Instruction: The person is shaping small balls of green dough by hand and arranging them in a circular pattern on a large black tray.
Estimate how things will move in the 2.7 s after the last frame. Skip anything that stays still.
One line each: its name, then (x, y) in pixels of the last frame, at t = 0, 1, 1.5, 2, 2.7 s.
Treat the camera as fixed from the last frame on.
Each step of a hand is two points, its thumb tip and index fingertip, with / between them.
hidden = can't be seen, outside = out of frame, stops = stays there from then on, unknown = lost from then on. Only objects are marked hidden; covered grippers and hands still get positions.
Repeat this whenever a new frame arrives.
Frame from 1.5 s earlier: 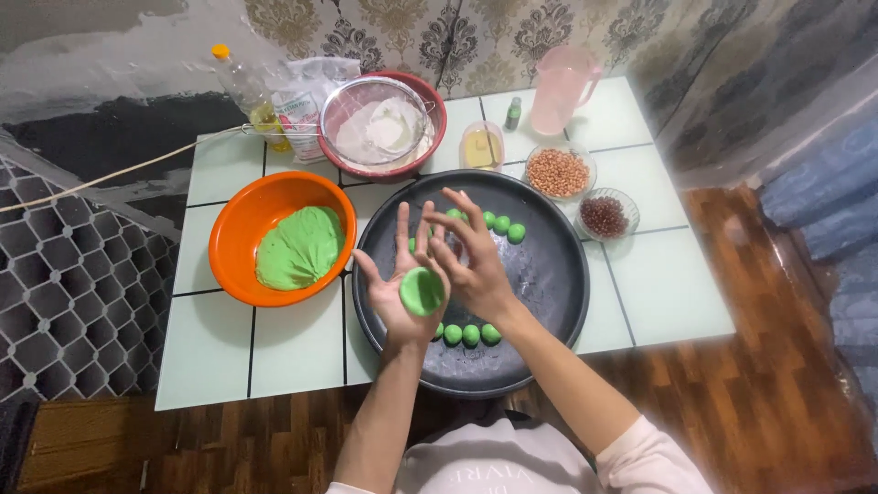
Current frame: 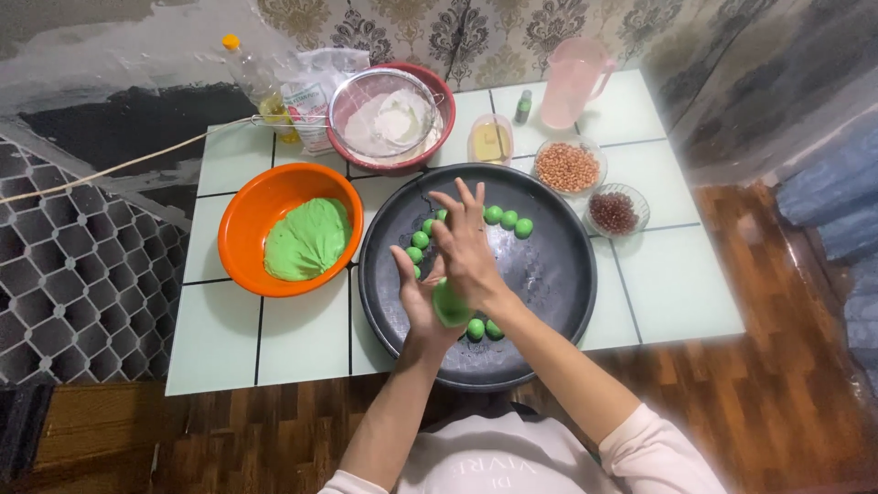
flattened green dough piece: (450, 303) (433, 317) (434, 299) (451, 316) (452, 295)
left hand: (391, 253)/(449, 218) (381, 249)/(436, 211) (381, 250)/(431, 217) (405, 250)/(453, 226) (418, 246)/(457, 226)
right hand: (433, 233)/(430, 201) (405, 252)/(401, 197) (423, 235)/(406, 197) (430, 247)/(435, 212) (564, 187)/(558, 182)

